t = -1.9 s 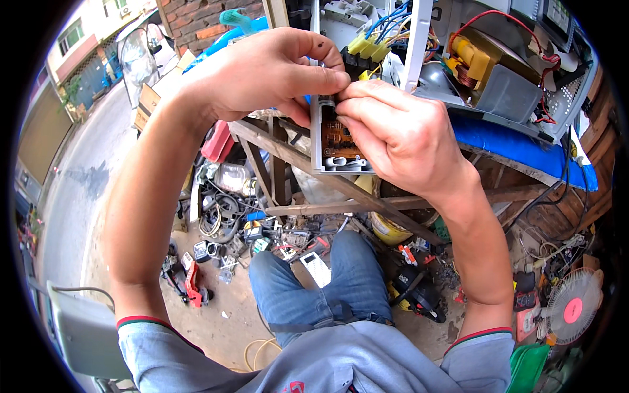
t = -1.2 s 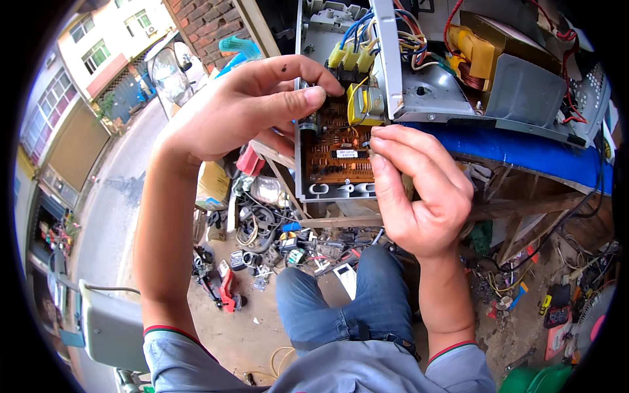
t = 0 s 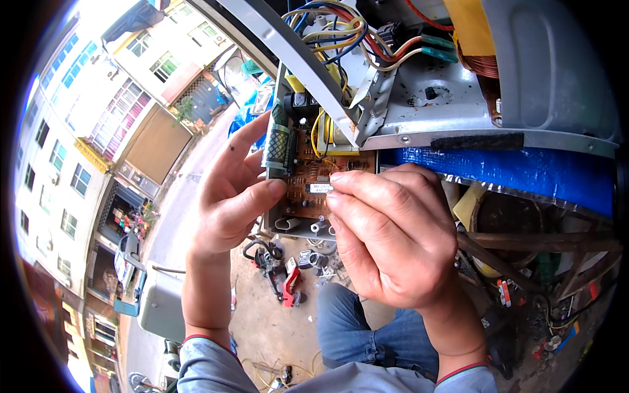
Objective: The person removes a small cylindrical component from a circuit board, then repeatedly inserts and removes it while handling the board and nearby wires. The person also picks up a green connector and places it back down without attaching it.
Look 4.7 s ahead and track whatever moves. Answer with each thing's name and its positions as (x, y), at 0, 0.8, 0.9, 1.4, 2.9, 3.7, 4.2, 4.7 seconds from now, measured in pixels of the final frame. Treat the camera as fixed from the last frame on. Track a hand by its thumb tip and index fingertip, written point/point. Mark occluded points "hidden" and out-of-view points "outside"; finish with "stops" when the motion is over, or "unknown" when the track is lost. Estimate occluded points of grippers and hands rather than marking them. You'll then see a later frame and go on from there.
grey control panel with brown circuit board: (316, 147) (319, 147) (299, 153) (312, 134) (298, 128) (323, 149) (301, 152) (289, 153)
curled green ribbon cable: (278, 145) (278, 145) (278, 145) (278, 145) (262, 130) (320, 137) (303, 138) (299, 136)
left hand: (278, 187)/(275, 116) (270, 219)/(291, 115) (274, 230)/(297, 116) (313, 226)/(312, 116) (323, 277)/(306, 132) (301, 122)/(309, 101) (285, 117)/(289, 106) (279, 121)/(280, 112)
right hand: (340, 215)/(340, 199) (352, 192)/(318, 118) (341, 195)/(280, 91) (349, 184)/(295, 50) (350, 163)/(291, 71) (343, 149)/(299, 75) (334, 167)/(296, 94) (312, 159)/(294, 110)

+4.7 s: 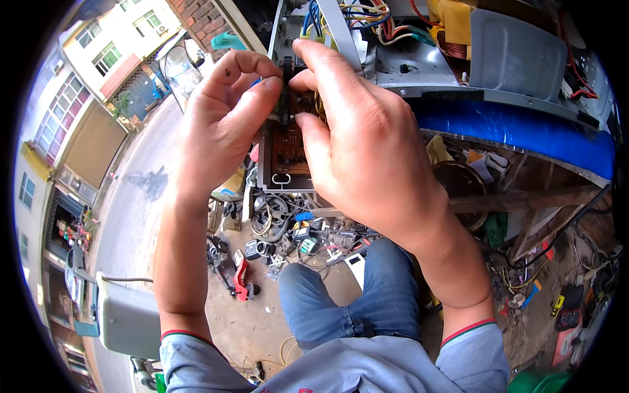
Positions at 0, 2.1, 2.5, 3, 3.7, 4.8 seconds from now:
grey control panel with brown circuit board: (293, 103) (316, 112) (308, 110) (300, 102) (293, 99) (302, 97)
curled green ribbon cable: (282, 100) (261, 79) (276, 105) hidden hidden hidden
left hand: (274, 81)/(273, 74) (274, 126)/(290, 96) (266, 120)/(280, 102) (257, 128)/(265, 112) (258, 121)/(270, 100) (260, 120)/(261, 98)
right hand: (311, 111)/(307, 64) (341, 124)/(327, 52) (334, 120)/(309, 61) (328, 116)/(300, 71) (289, 127)/(284, 50) (302, 110)/(293, 43)

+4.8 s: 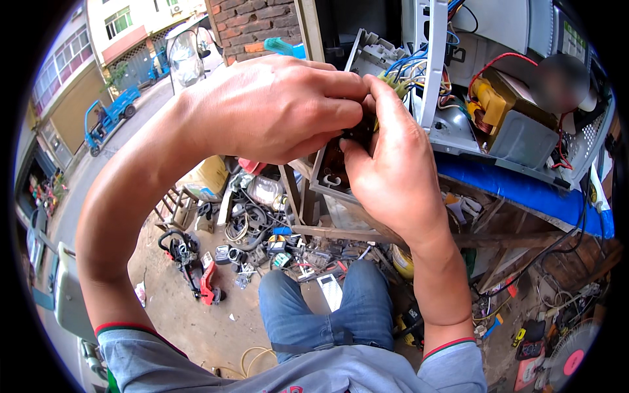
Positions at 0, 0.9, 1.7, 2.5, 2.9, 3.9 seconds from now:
left hand: (323, 136)/(333, 118) (324, 130)/(347, 109) (331, 134)/(348, 115) (332, 134)/(345, 120) (326, 126)/(341, 113) (312, 120)/(335, 106)
right hand: (355, 137)/(366, 78) (350, 144)/(366, 82) (362, 138)/(364, 81) (368, 142)/(373, 89) (366, 144)/(369, 95) (358, 137)/(360, 98)

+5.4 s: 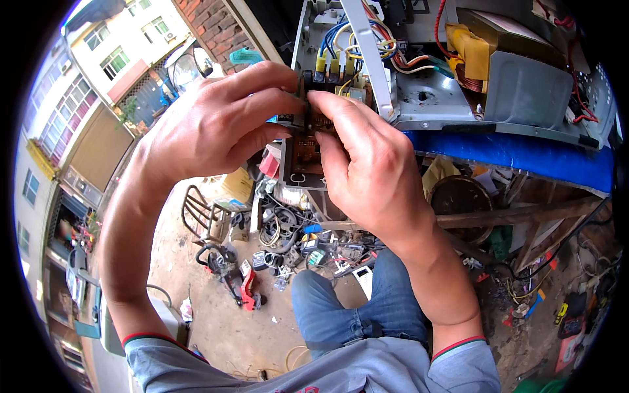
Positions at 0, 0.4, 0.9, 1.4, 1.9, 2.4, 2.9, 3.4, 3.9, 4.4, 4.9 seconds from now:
grey control panel with brown circuit board: (314, 113) (318, 114) (313, 115) (315, 110) (317, 113) (311, 112) (310, 115) (323, 114) (351, 102) (366, 101) (353, 106)
curled green ribbon cable: (295, 116) (294, 119) (287, 121) (297, 119) (300, 113) (290, 111) (282, 111) (295, 102) (317, 101) (338, 105) (307, 111)
left hand: (283, 131)/(290, 107) (282, 133)/(284, 113) (273, 138)/(288, 106) (286, 136)/(294, 105) (288, 134)/(304, 92) (287, 123)/(301, 94) (273, 124)/(291, 91) (299, 128)/(288, 60) (335, 128)/(315, 64) (355, 133)/(336, 78) (327, 155)/(327, 94)
right hand: (328, 135)/(317, 101) (313, 198)/(312, 171) (313, 192)/(316, 177) (316, 187)/(317, 179) (313, 187)/(316, 179) (312, 193)/(313, 184) (312, 198)/(315, 187) (318, 200)/(319, 186) (333, 201)/(332, 186) (339, 201)/(337, 186) (337, 208)/(336, 190)

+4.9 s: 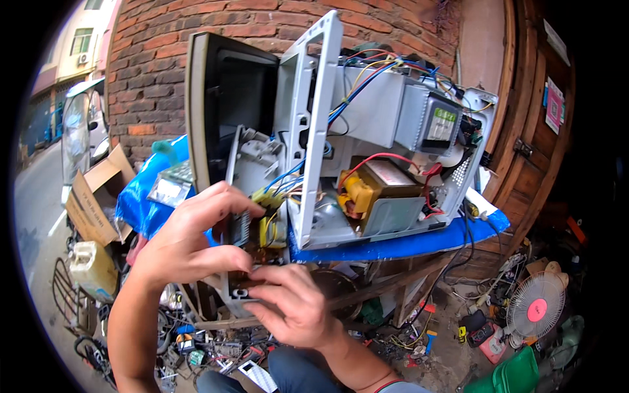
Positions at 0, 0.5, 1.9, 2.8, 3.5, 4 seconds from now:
membrane keypad with green ribbon connector: (172, 185) (172, 185) (172, 185) (192, 174) (132, 121) (141, 304)
left hand: (259, 265)/(253, 216) (245, 276)/(244, 270) unknown
right hand: (251, 307)/(254, 292) (270, 347)/(272, 329) (459, 312)/(454, 304) outside (86, 146)/(113, 168) (194, 328)/(184, 333)

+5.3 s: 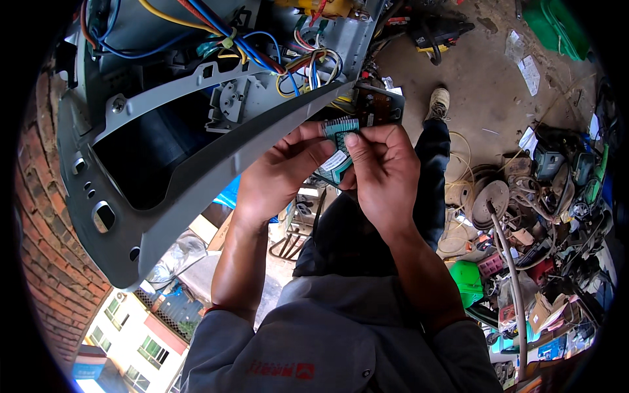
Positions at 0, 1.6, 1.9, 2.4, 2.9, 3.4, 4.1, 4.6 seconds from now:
curled green ribbon cable: (340, 125) (338, 127) (338, 128) (339, 127) (338, 126) (349, 134) hidden hidden
membrane keypad with green ribbon connector: (335, 160) (334, 165) (333, 164) (331, 166) (332, 167) (340, 207) (209, 290) (210, 200)
left hand: (327, 148)/(333, 128) (326, 151)/(334, 130) (326, 151)/(334, 130) (328, 150)/(335, 129) (327, 150)/(333, 127) (329, 144)/(334, 122) (253, 262)/(241, 253) (224, 156)/(214, 138)
right hand: (347, 136)/(356, 137) (343, 143)/(356, 135) (343, 143)/(356, 135) (343, 142)/(356, 136) (343, 141)/(354, 133) (372, 200)/(375, 173) (262, 233)/(258, 216) (350, 211)/(348, 199)

